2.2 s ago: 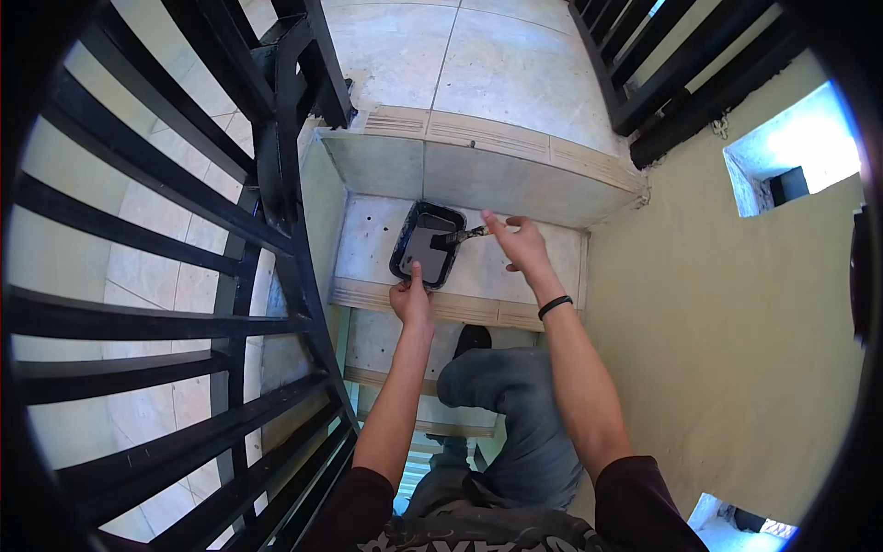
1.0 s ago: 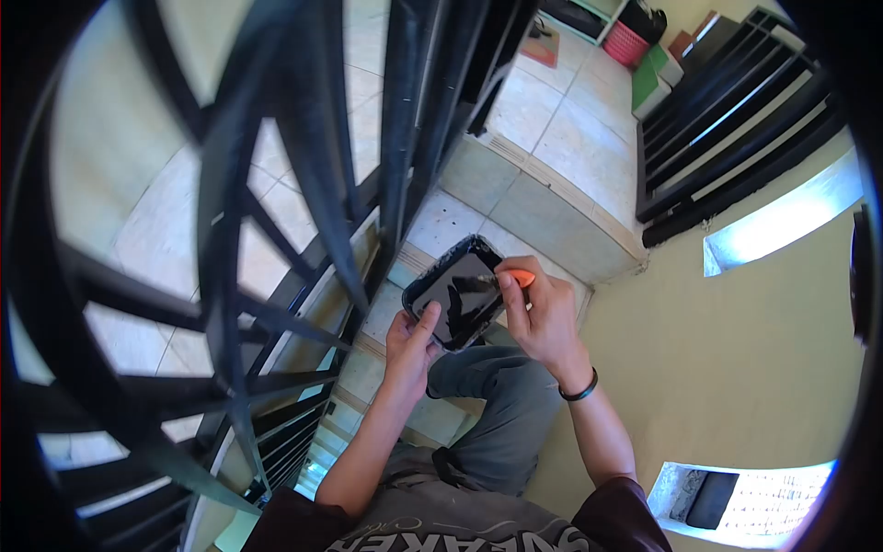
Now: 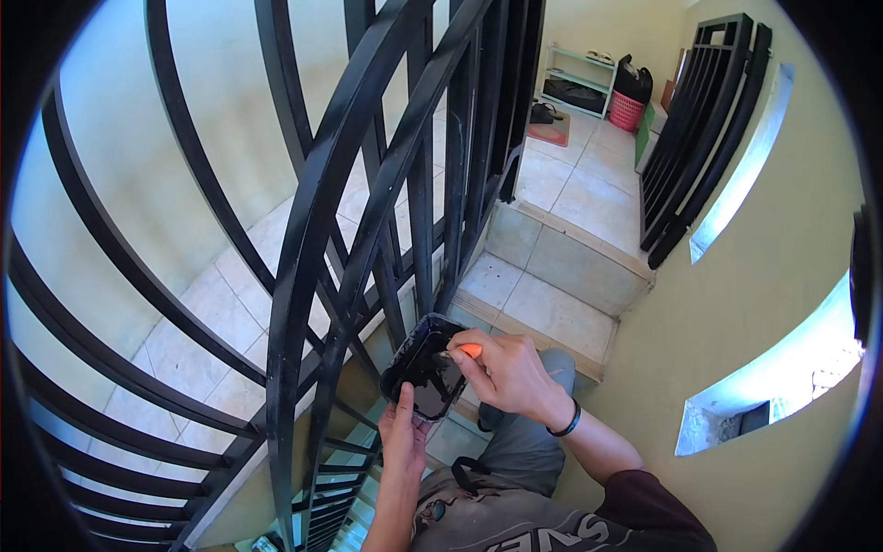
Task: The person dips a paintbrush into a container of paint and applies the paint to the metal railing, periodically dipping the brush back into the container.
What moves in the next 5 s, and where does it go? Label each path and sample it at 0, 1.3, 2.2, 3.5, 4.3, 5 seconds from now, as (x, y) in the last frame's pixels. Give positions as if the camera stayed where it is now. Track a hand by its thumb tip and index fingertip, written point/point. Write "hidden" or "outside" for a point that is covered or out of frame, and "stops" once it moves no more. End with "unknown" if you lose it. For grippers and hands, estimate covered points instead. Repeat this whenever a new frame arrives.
black plastic paint container: (428, 367) (517, 249) (509, 267) (525, 306) (558, 190) (540, 159)
paintbrush with orange-tipped handle: (453, 355) (557, 225) (541, 249) (564, 320) (617, 177) (597, 151)
left hand: (405, 387)/(410, 388) (497, 253)/(500, 258) (484, 272)/(492, 279) (497, 307)/(500, 312) (527, 188)/(531, 202) (514, 157)/(513, 174)
right hand: (456, 355)/(458, 346) (555, 229)/(560, 223) (541, 252)/(546, 248) (569, 330)/(573, 328) (628, 183)/(628, 183) (636, 142)/(625, 155)

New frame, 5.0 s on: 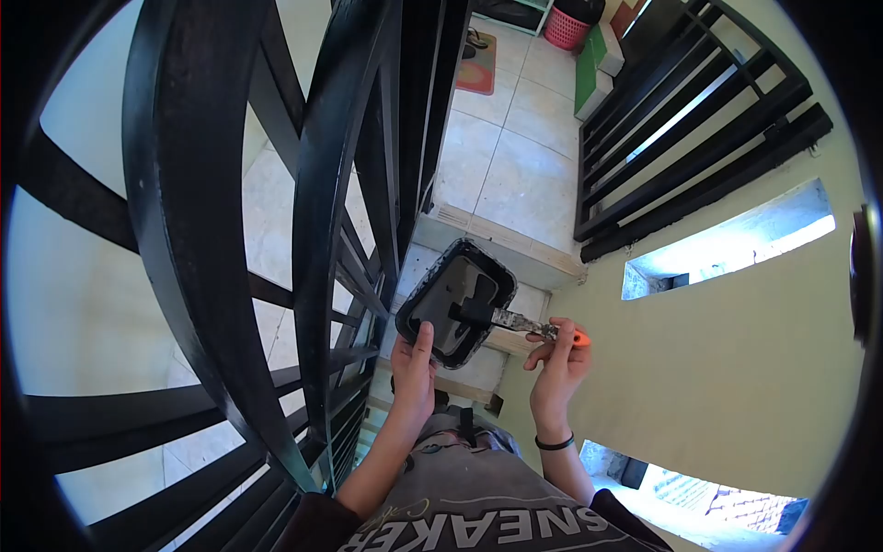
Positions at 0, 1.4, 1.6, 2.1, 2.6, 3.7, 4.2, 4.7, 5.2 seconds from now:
black plastic paint container: (455, 304) (456, 260) (459, 253) (455, 244) (450, 245) (445, 291) (440, 284) (444, 270) (443, 264)
paintbrush with orange-tipped handle: (520, 323) (493, 193) (490, 186) (490, 178) (468, 185) (467, 136) (466, 112) (466, 102) (477, 68)
left hand: (425, 327)/(426, 321) (435, 281)/(434, 277) (441, 273)/(439, 269) (445, 260)/(439, 257) (439, 264)/(435, 262) (434, 287)/(432, 285) (434, 283)/(433, 281) stops
right hand: (569, 326)/(554, 323) (510, 169)/(501, 181) (502, 165)/(493, 175) (495, 163)/(486, 171) (485, 160)/(473, 173) (483, 135)/(460, 134) (480, 104)/(457, 110) (476, 87)/(459, 97) (497, 50)/(472, 63)

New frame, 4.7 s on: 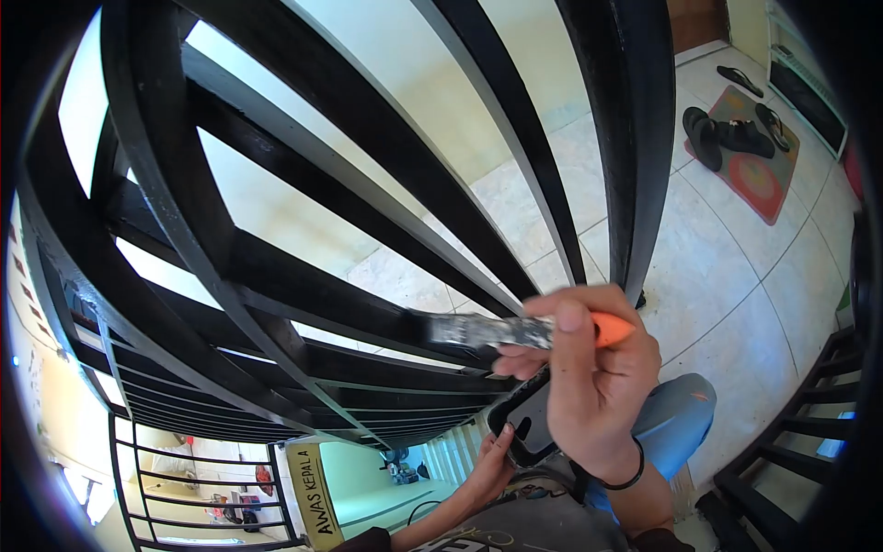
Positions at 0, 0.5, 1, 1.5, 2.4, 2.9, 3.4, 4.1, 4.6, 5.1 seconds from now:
black plastic paint container: (530, 420) (533, 415) (534, 420) (526, 429) (513, 431) (513, 432) (523, 426) (529, 420) stops
paintbrush with orange-tipped handle: (517, 331) (491, 307) (472, 258) (428, 263) (518, 338) (543, 353) (551, 345) (561, 362) (566, 364) (569, 361)
left hand: (506, 426)/(521, 422) (504, 428)/(521, 421) (505, 429)/(522, 422) (505, 430)/(522, 424) (494, 435)/(512, 427) (492, 438)/(509, 426) (491, 433)/(511, 420) (498, 430)/(513, 419) (493, 435)/(508, 422) (500, 436)/(518, 427)
right hand: (561, 310)/(535, 306) (583, 272)/(533, 272) (595, 219)/(509, 224) (601, 193)/(488, 217) (564, 316)/(533, 318) (569, 345)/(556, 342) (587, 335)/(566, 334) (578, 359)/(569, 356) (596, 354)/(576, 356) (589, 348)/(574, 350)

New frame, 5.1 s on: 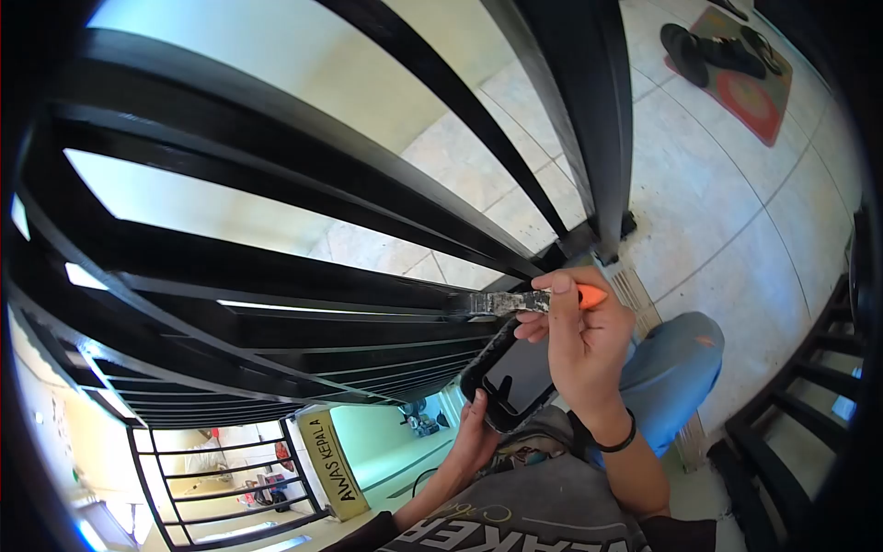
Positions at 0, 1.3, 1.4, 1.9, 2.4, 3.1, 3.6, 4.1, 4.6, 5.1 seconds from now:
black plastic paint container: (512, 374) (493, 382) (492, 382) (502, 369) (505, 371) hidden hidden hidden hidden hidden
paintbrush with orange-tipped handle: (524, 301) (290, 250) (147, 207) (386, 259) (187, 204) hidden hidden hidden hidden hidden
right hand: (548, 283)/(531, 287) (308, 220)/(321, 204) (140, 142)/(195, 122) (402, 248)/(404, 237) (227, 58)/(249, 125) unknown

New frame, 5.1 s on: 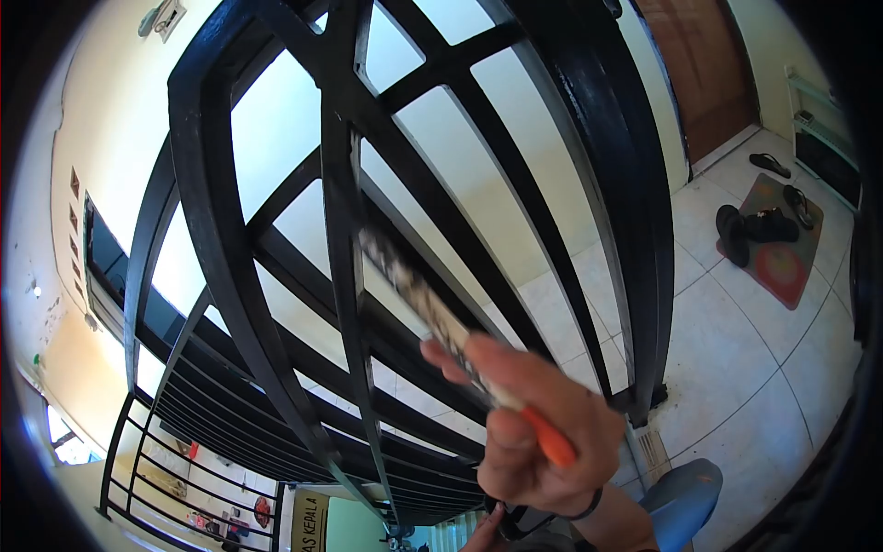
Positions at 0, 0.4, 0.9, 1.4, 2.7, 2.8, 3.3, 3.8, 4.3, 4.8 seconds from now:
paintbrush with orange-tipped handle: (459, 341) (469, 358) (504, 312) (509, 347) (515, 324) (503, 311) (449, 315) (430, 344) (435, 393) (506, 372)
right hand: (491, 421)/(492, 336) (470, 389)/(488, 328) (497, 351)/(515, 291) (531, 366)/(509, 320) (544, 375)/(527, 317) (515, 367)/(507, 294) (416, 343)/(469, 275) (456, 410)/(476, 321) (476, 458)/(471, 384) (578, 383)/(533, 349)

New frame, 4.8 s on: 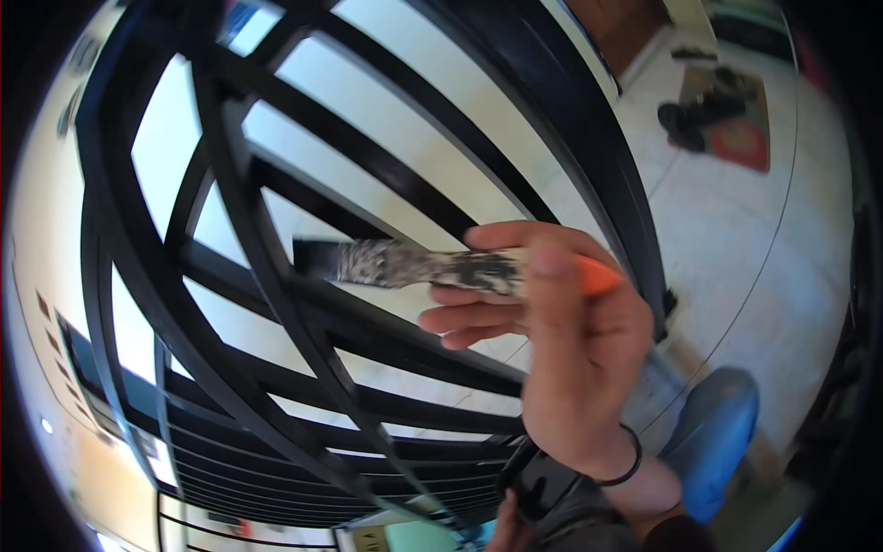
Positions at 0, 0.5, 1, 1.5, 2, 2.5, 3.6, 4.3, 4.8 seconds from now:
black plastic paint container: hidden (533, 502) (537, 499) (540, 495) (543, 491) (550, 465) (527, 482) (552, 498) (536, 504)
paintbrush with orange-tipped handle: (458, 268) (445, 265) (452, 205) (470, 250) (461, 278) (567, 343) (618, 401) (524, 551) (501, 544)
right hand: (558, 235)/(487, 235) (464, 245)/(460, 243) (477, 183)/(455, 194) (541, 214)/(502, 235) (509, 262)/(485, 263) (599, 322)/(581, 332) (651, 392)/(634, 395) outside (510, 546)/(511, 550)

